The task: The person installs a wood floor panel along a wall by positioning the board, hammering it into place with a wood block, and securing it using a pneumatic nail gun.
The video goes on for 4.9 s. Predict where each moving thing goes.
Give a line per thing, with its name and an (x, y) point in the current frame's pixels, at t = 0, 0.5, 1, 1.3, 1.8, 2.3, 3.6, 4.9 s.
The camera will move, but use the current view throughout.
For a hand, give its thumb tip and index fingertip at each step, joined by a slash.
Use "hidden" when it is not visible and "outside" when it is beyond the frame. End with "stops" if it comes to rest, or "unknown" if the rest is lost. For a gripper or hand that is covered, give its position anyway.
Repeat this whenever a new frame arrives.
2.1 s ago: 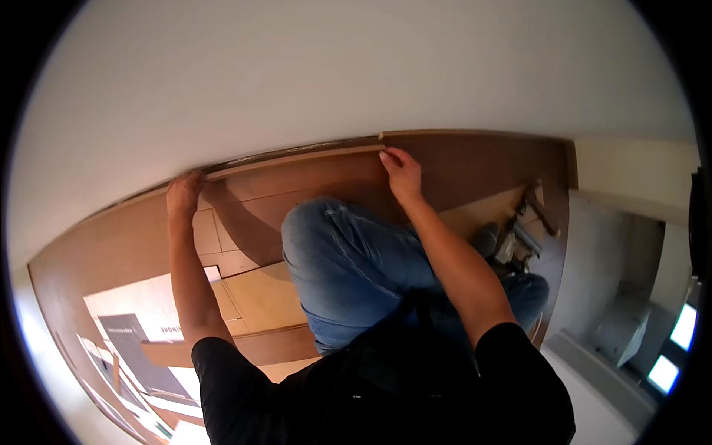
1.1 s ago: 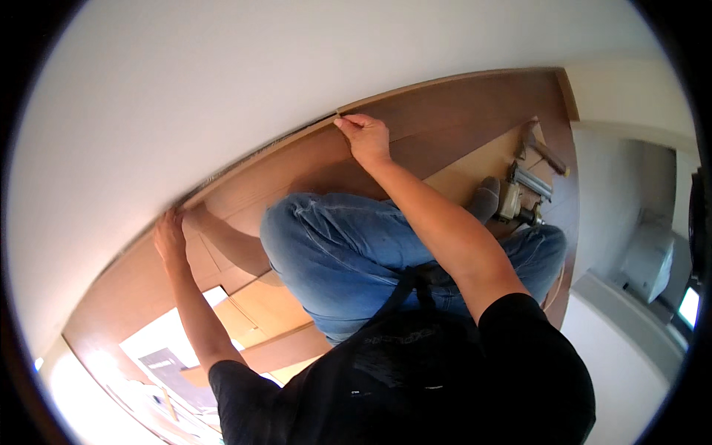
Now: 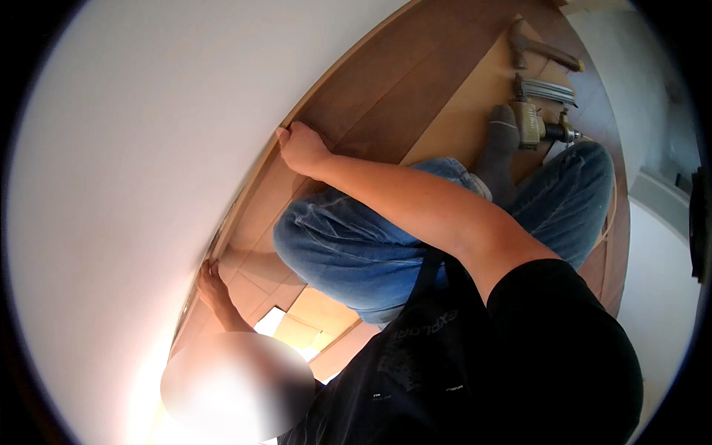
long thin wooden trim strip: (222, 239) (224, 238) (220, 240) (221, 237) (221, 239) (222, 238) (216, 245) (209, 231)
left hand: (214, 263)/(209, 260) (213, 264)/(208, 262) (213, 261)/(206, 259) (212, 262)/(208, 257) (213, 261)/(207, 258) (214, 264)/(208, 262) (204, 265)/(196, 266) (399, 317)/(369, 308)
right hand: (280, 130)/(290, 136) (276, 131)/(286, 141) (279, 130)/(285, 138) (281, 127)/(287, 137) (280, 128)/(286, 140) (280, 130)/(287, 141) (281, 129)/(286, 138) (386, 90)/(386, 95)

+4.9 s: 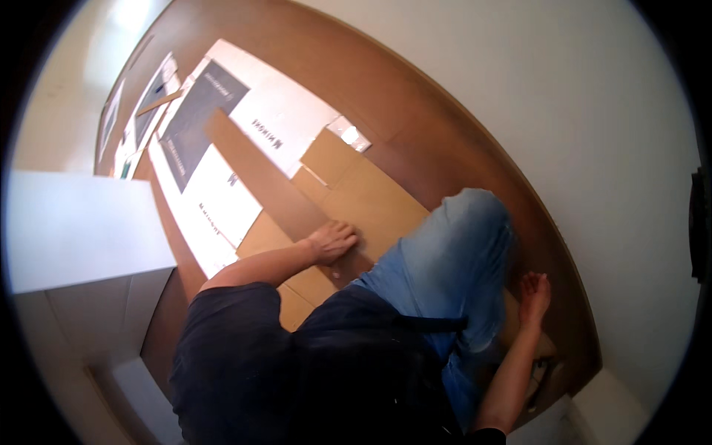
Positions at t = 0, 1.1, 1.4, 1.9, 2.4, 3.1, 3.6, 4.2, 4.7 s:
claw hammer with wooden handle: (541, 384) (541, 384) (541, 384) (541, 384) (541, 384) (541, 384) (563, 347) (591, 318) (583, 184)
left hand: (337, 273)/(351, 241) (311, 124)/(315, 107) (307, 127)/(313, 112) (311, 129)/(316, 111) (316, 123)/(317, 106) (461, 94)/(462, 93) (477, 118)/(472, 117) (484, 120)/(479, 121) (491, 126)/(495, 124)
right hand: (544, 275)/(537, 274) (532, 219)/(539, 217) (447, 141)/(473, 143) (462, 117)/(477, 115) (543, 317)/(555, 315) (474, 305)/(481, 303) (560, 353)/(568, 351) (577, 306)/(588, 312) (560, 132)/(566, 142)

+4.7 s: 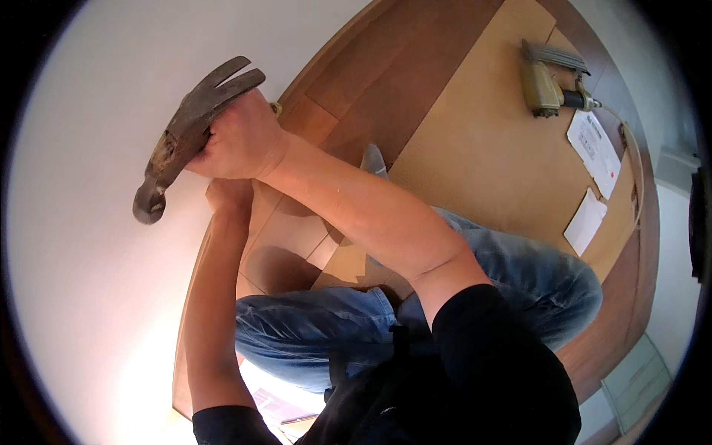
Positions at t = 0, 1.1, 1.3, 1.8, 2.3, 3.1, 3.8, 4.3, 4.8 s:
claw hammer with wooden handle: (211, 117) (261, 105) (468, 136) (520, 182) stops
yellow pneumatic nail gun with hose: (551, 83) (551, 83) (551, 83) (551, 83) (535, 88) (360, 144) (304, 136) (318, 127) (325, 121)
left hand: (242, 168)/(239, 159) (236, 180)/(237, 183) (241, 181)/(243, 184) (244, 190)/(249, 184) (253, 180)/(257, 179) (257, 175)/(261, 174) stops
right hand: (178, 146)/(187, 128) (277, 138)/(286, 96) (463, 153)/(472, 121) (580, 108)/(576, 114) (551, 79)/(549, 78) (405, 150)/(388, 115) (341, 145)/(322, 127) stops

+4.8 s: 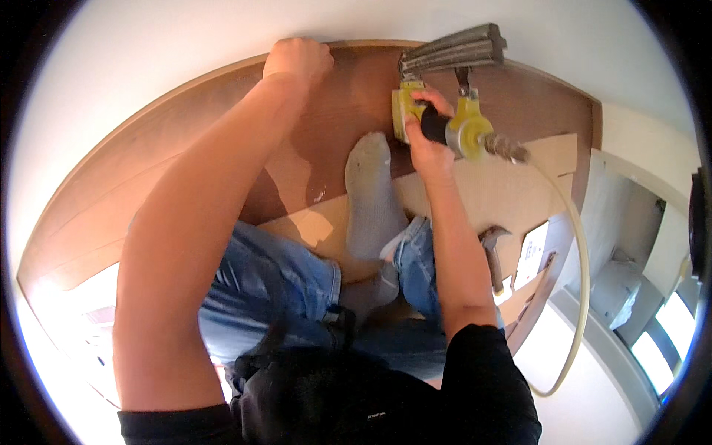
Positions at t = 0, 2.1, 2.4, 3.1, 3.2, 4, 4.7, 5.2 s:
claw hammer with wooden handle: (491, 250) (543, 232) (198, 191) (130, 330) (134, 343) (56, 223) (58, 155) (364, 276)
yellow pneumatic nail gun with hose: (443, 105) (474, 231) stops
left hand: (299, 73)/(304, 72) (110, 283)/(107, 285) (106, 270)/(97, 268) (109, 268)/(102, 267) (110, 267)/(101, 265) (134, 128)/(137, 127) (136, 122)/(139, 114) (126, 122)/(128, 120)
right hand: (410, 118)/(419, 93) (540, 244)/(536, 222) (218, 252)/(235, 192) (113, 348)/(120, 332) (119, 363)/(127, 346) (60, 189)/(58, 189) (59, 139)/(67, 139) (353, 276)/(375, 264)

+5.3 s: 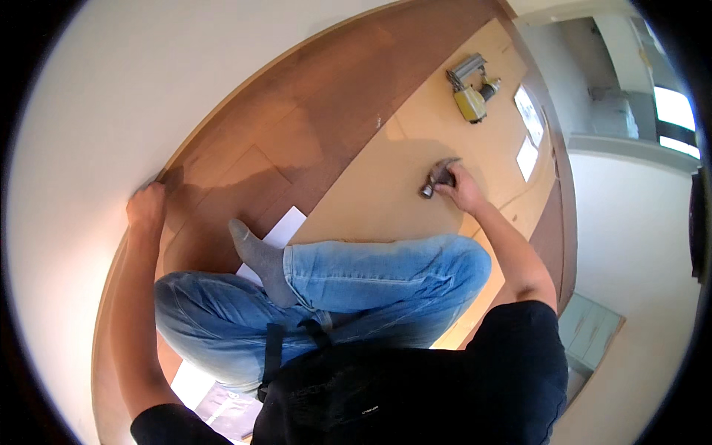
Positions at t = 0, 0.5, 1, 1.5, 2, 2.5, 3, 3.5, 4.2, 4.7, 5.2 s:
claw hammer with wooden handle: (443, 177) (453, 187) stops
yellow pneumatic nail gun with hose: (472, 92) (484, 90) (456, 117) (380, 130) (200, 189) (203, 182) (214, 176) (228, 174) (377, 166) (385, 163) (355, 220)
left hand: (156, 195)/(156, 195) (159, 201)/(160, 205) (165, 199)/(167, 200) (174, 193)/(175, 193) (180, 188)/(182, 190) (178, 190)/(180, 190) (178, 188)/(180, 188) (176, 184)/(178, 185) (157, 190)/(154, 189) (186, 393)/(183, 393) (167, 395)/(161, 397)
right hand: (439, 186)/(445, 171) (481, 85)/(475, 89) (453, 125)/(465, 117) (382, 143)/(389, 114) (228, 197)/(222, 175) (227, 192)/(221, 169) (232, 188)/(226, 163) (245, 191)/(240, 160) (385, 156)/(371, 156) (394, 144)/(392, 151) (258, 126)/(269, 107)

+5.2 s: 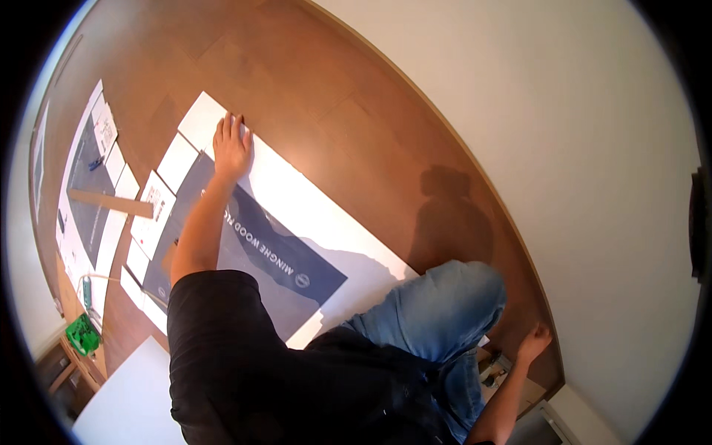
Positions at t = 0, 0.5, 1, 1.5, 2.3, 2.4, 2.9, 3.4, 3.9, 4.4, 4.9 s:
claw hammer with wooden handle: (467, 402) (467, 402) (467, 402) (454, 398) (441, 403) (460, 407) (544, 255) (385, 21) (365, 3) outside outside
left hand: (245, 133)/(238, 117) (247, 142)/(244, 119) (241, 126)/(237, 108) (244, 127)/(244, 117) (227, 146)/(230, 139) (239, 116)/(242, 108) (347, 44)/(340, 47) (350, 51)/(332, 52) stops
right hand: (536, 325)/(540, 326) (490, 186)/(494, 174) (527, 425)/(531, 422) (455, 407)/(462, 410) (454, 399)/(455, 400) (469, 397)/(470, 399) (579, 249)/(568, 251) outside/(371, 11) outside outside outside

